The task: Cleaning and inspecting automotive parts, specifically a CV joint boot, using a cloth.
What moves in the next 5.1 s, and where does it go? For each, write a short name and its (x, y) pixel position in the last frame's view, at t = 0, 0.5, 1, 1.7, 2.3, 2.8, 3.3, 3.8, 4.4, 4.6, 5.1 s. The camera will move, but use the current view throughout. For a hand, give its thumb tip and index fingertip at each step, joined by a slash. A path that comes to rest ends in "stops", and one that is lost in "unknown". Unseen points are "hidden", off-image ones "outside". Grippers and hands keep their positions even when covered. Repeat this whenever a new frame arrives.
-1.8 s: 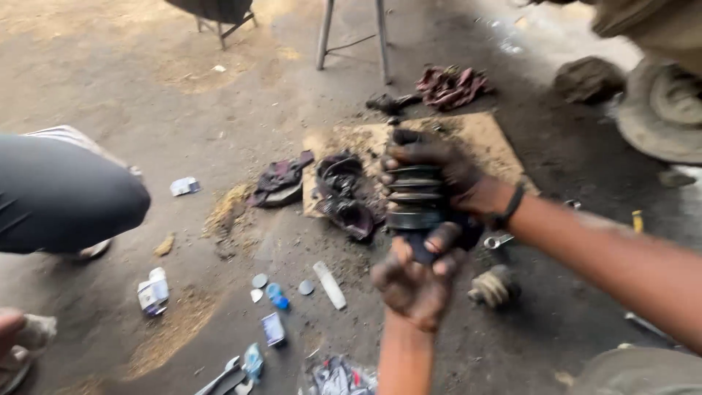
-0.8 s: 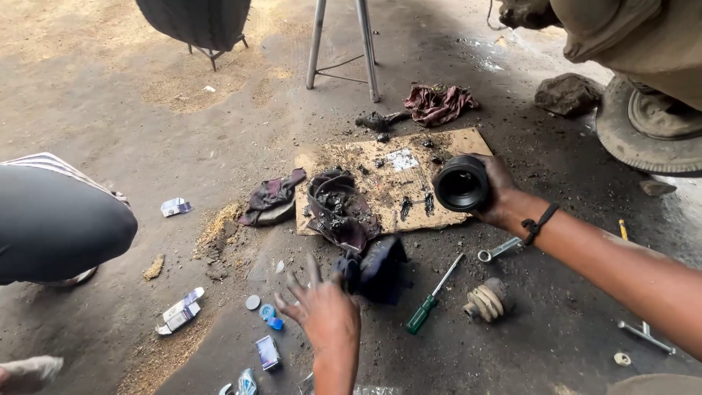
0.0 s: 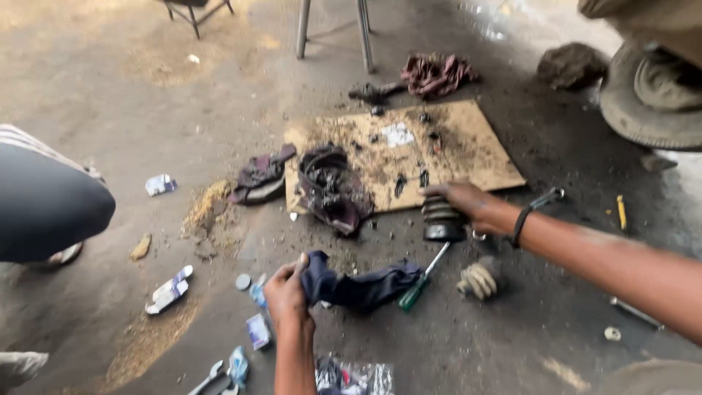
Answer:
black ribbed rubber CV joint boot: (443, 216) (453, 222) (470, 215) (466, 176) (461, 199) (465, 200) (464, 222) (464, 209) (469, 201) (453, 231) (467, 208)
dark navy cloth: (353, 284) (380, 273) (391, 255) (370, 248) (403, 223) (429, 235) (441, 243) (438, 254) (436, 248) (420, 248) (420, 251)
left hand: (308, 259)/(311, 262) (343, 260)/(349, 250) (395, 256)/(388, 242) (345, 245)/(358, 234) (434, 238)/(418, 216) (438, 231)/(434, 208) (441, 211)/(437, 202) (433, 229)/(427, 202) (440, 238)/(429, 214) (426, 228)/(416, 206) (426, 242)/(426, 220)
right hand: (428, 192)/(432, 202) (439, 193)/(445, 206) (454, 183)/(459, 196) (464, 138)/(468, 154) (449, 166)/(455, 177) (446, 176)/(449, 183) (445, 186)/(449, 194) (442, 181)/(444, 181) (431, 184)/(448, 202) (425, 192)/(447, 217) (442, 185)/(444, 194)

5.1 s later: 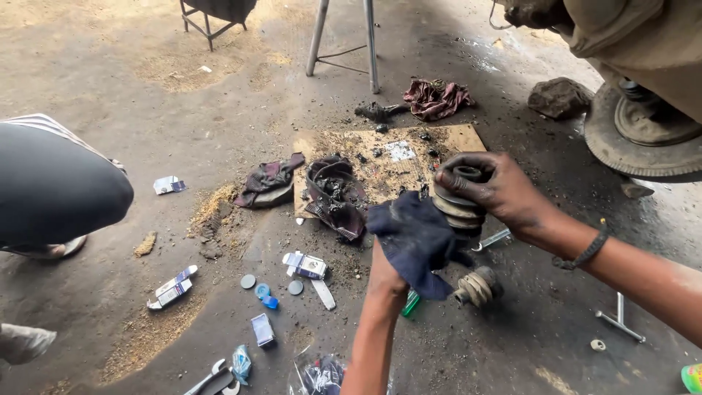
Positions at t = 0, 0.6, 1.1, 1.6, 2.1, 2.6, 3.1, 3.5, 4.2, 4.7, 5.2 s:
black ribbed rubber CV joint boot: (461, 200) (468, 227) (480, 220) (480, 226) (477, 221) (469, 227) (472, 225) (465, 214) (451, 208) (441, 215) (444, 211)
dark navy cloth: (415, 241) (422, 248) (415, 216) (425, 228) (410, 243) (403, 249) (429, 230) (418, 238) (353, 267) (363, 265) (387, 254)
left hand: (421, 232)/(420, 214) (433, 237)/(422, 210) (430, 221)/(412, 190) (444, 221)/(441, 207) (428, 246)/(421, 225) (414, 238)/(409, 219) (435, 242)/(437, 226) (427, 239)/(425, 215) (364, 238)/(368, 224) (371, 241)/(372, 224) (405, 259)/(397, 240)
right hand: (440, 178)/(440, 188) (445, 171)/(445, 190) (461, 165)/(456, 181) (463, 174)/(449, 180) (456, 164)/(448, 172) (443, 173)/(443, 182) (448, 182)/(445, 196) (454, 169)/(450, 180) (454, 177)/(457, 188) (452, 192)/(442, 206) (452, 214)/(438, 197)

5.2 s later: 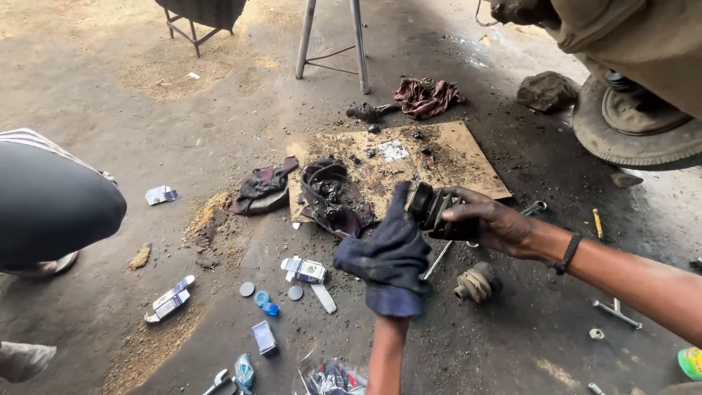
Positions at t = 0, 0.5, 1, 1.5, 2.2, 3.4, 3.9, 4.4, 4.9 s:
black ribbed rubber CV joint boot: (441, 213) (431, 204) (442, 192) (449, 201) (425, 220) (404, 208) (404, 223) (417, 199) (414, 194)
dark navy cloth: (386, 258) (393, 252) (360, 256) (368, 270) (343, 292) (366, 252) (354, 231) (358, 231) (360, 228)
left hand: (404, 263)/(396, 244) (413, 248)/(409, 230) (353, 251)/(371, 240) (365, 253)/(374, 250) (330, 275)/(335, 268) (377, 240)/(376, 237) (371, 211)/(369, 202) (361, 219)/(360, 208) (381, 220)/(370, 206)
right hand: (449, 216)/(434, 199) (425, 242)/(421, 182) (452, 222)/(436, 192) (456, 231)/(443, 206) (426, 233)/(419, 214) (402, 255)/(406, 187) (405, 268)/(390, 202) (408, 237)/(395, 191) (403, 237)/(400, 183)

